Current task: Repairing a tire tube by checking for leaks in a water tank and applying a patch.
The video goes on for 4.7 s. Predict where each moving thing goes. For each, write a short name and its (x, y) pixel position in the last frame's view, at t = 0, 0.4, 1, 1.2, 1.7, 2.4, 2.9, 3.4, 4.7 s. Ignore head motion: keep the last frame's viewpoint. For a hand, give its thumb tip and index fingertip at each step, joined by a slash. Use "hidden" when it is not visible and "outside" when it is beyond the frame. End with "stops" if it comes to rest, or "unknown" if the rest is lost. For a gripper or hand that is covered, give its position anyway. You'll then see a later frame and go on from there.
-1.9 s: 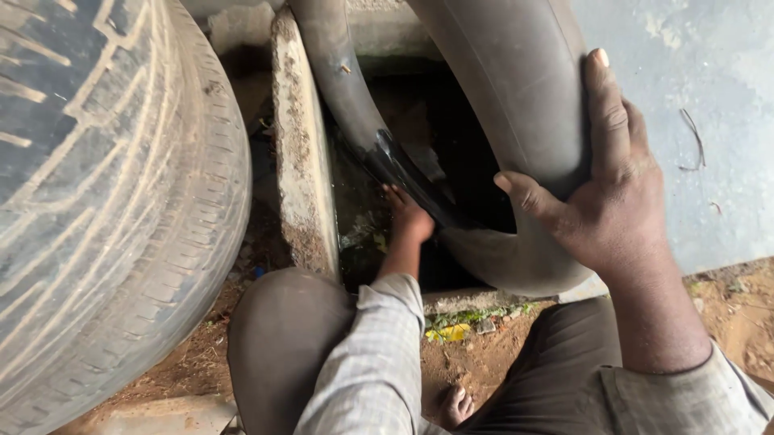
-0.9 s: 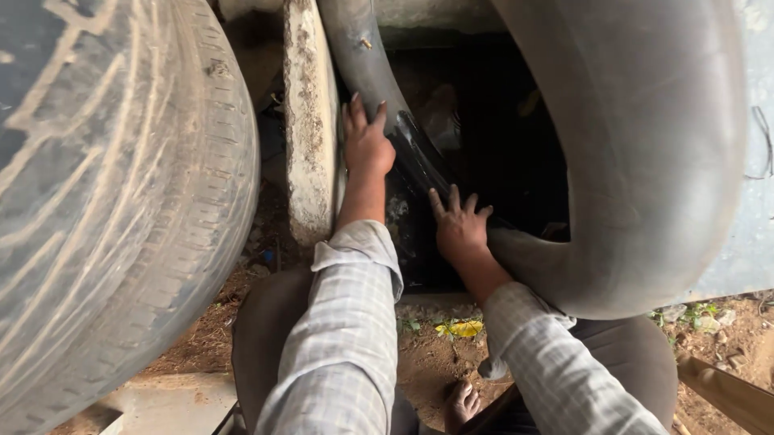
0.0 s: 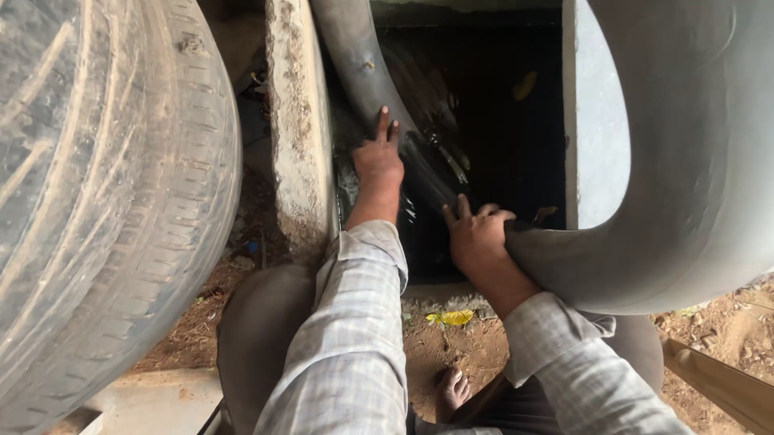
left hand: (380, 161)/(393, 117) (384, 170)/(397, 127) (371, 126)/(379, 90) (364, 129)/(376, 89) (370, 146)/(384, 109) (380, 166)/(393, 124) (374, 137)/(373, 135) (418, 138)/(419, 152) (418, 147)/(416, 165)
right hand: (458, 239)/(447, 206) (446, 223)/(433, 187) (441, 225)/(429, 186) (441, 225)/(428, 187) (452, 236)/(439, 200) (445, 231)/(431, 192) stops

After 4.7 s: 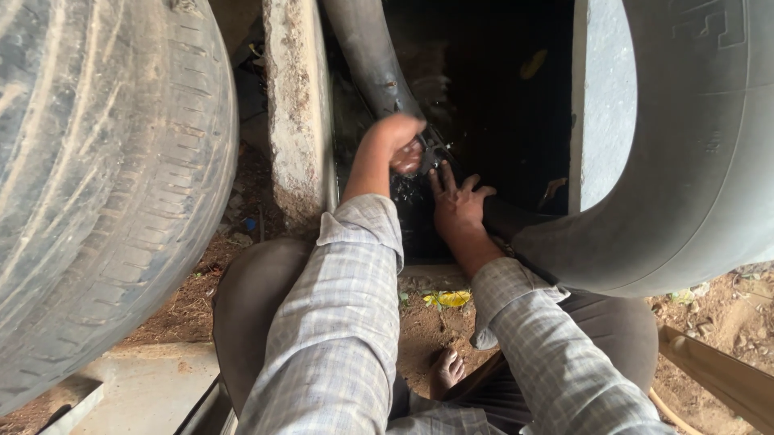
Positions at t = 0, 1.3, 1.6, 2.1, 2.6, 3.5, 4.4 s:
black rubber inner tube: (665, 205) (666, 203) (673, 198) (679, 201) (673, 203) (685, 200) (689, 188)
left hand: (420, 124)/(418, 143) (402, 148)/(399, 102) (445, 177)/(426, 142) (376, 117)/(385, 118) (456, 160)/(443, 143) (426, 130)/(420, 116) (388, 124)/(399, 93)
right hand: (441, 208)/(433, 172) (439, 206)/(432, 171) (432, 214)/(441, 187) (444, 205)/(436, 171) (438, 212)/(444, 181) (441, 211)/(440, 179) (479, 225)/(462, 191)

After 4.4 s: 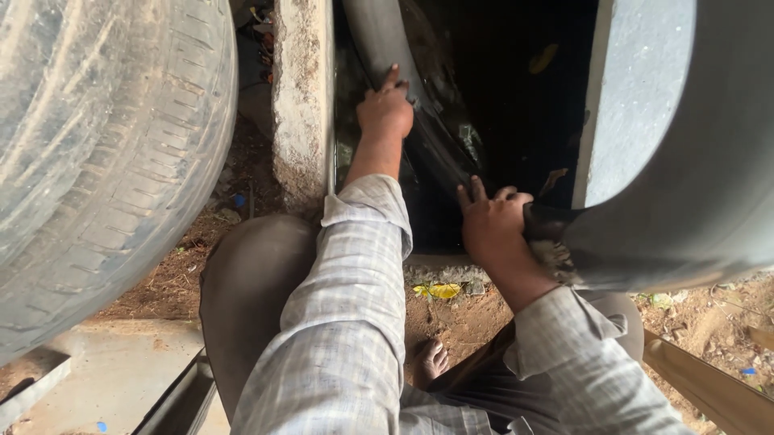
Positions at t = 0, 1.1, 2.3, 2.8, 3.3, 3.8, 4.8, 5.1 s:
black rubber inner tube: (689, 199) (669, 211) (672, 218) (670, 213) (678, 215) (684, 216) (682, 200) (674, 207)
left hand: (392, 110)/(405, 78) (388, 96)/(389, 85) (400, 80)/(409, 96) (454, 161)/(448, 141) (450, 153)/(443, 149) (401, 101)/(412, 70) (392, 127)/(415, 102) (392, 127)/(413, 101)
right hand: (477, 220)/(463, 185) (438, 200)/(432, 160) (439, 200)/(433, 162) (426, 205)/(440, 178) (428, 207)/(439, 175) (437, 206)/(433, 163) (454, 218)/(449, 177) (443, 203)/(435, 163)

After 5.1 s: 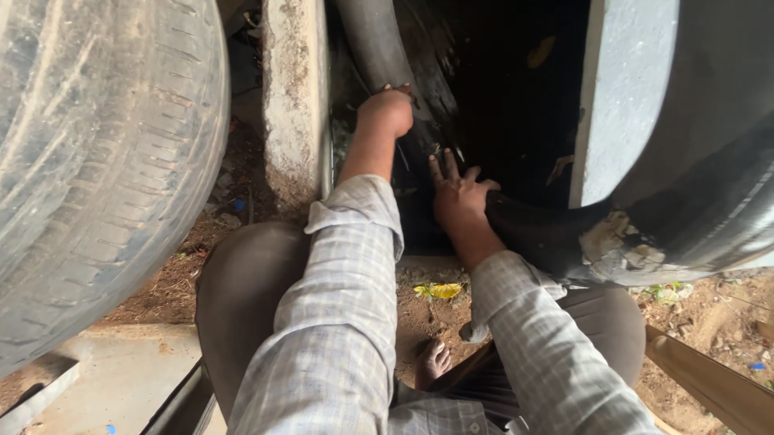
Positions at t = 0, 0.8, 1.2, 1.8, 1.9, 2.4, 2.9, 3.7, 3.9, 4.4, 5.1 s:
left hand: (389, 121)/(410, 94) (380, 93)/(379, 95) (427, 97)/(414, 68) (445, 110)/(416, 76) (449, 114)/(413, 76) (473, 119)/(409, 116) (470, 127)/(428, 104) (383, 95)/(388, 48) (387, 105)/(390, 66) (398, 124)/(399, 92) (399, 95)/(399, 90)
right hand: (442, 197)/(433, 157) (446, 196)/(438, 162) (444, 194)/(437, 160) (441, 192)/(435, 158) (442, 191)/(436, 162) (434, 200)/(451, 177) (439, 192)/(450, 168) (443, 197)/(439, 160) (445, 213)/(446, 172) (443, 213)/(446, 199) (425, 196)/(424, 154)

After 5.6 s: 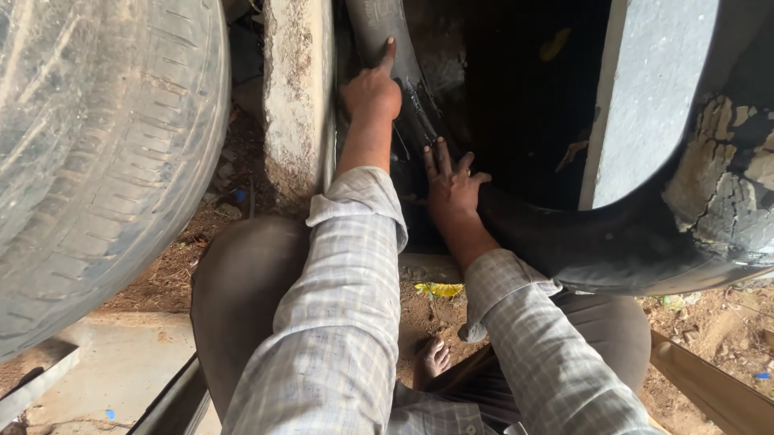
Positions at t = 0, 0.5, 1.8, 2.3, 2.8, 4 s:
black rubber inner tube: (695, 211) (707, 199) (697, 208) (691, 212) (701, 201) (692, 202)
left hand: (382, 85)/(390, 35) (381, 110)/(396, 54) (377, 100)/(376, 100) (406, 55)/(410, 62) (479, 138)/(459, 143) (483, 126)/(410, 139)
right hand: (423, 192)/(427, 147) (439, 212)/(437, 161) (439, 193)/(430, 151) (439, 191)/(431, 151) (428, 190)/(434, 163) (429, 194)/(436, 162)

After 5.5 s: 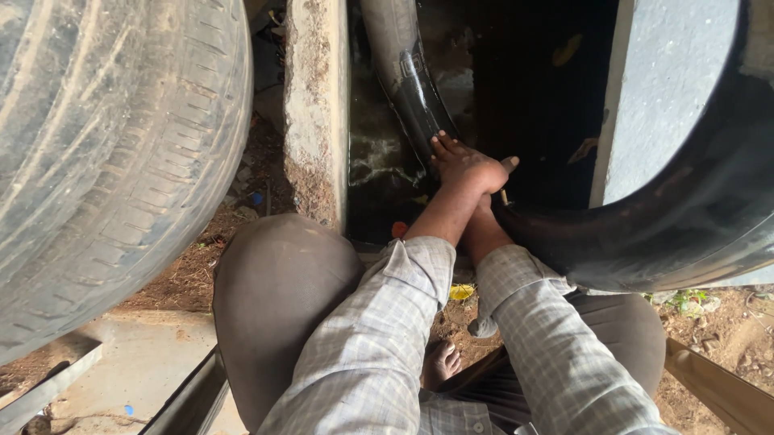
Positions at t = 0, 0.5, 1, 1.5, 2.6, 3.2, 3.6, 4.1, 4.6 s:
black rubber inner tube: (701, 205) (705, 211) (705, 218) (699, 216) (699, 216) (709, 221) (720, 229) (712, 226) (714, 205)
left hand: (515, 157)/(454, 140) (492, 139)/(444, 114) (389, 111)/(402, 128) (414, 42)/(410, 83) (414, 62)/(409, 80) (381, 68)/(405, 20) (388, 79)/(398, 30) (379, 87)/(396, 42) (398, 117)/(406, 75)
right hand: (439, 187)/(434, 155) (442, 196)/(440, 166) (449, 194)/(442, 156) (442, 198)/(442, 155) (439, 203)/(442, 157) (444, 201)/(442, 156) (449, 199)/(443, 153) (448, 201)/(442, 157) (476, 219)/(465, 183)

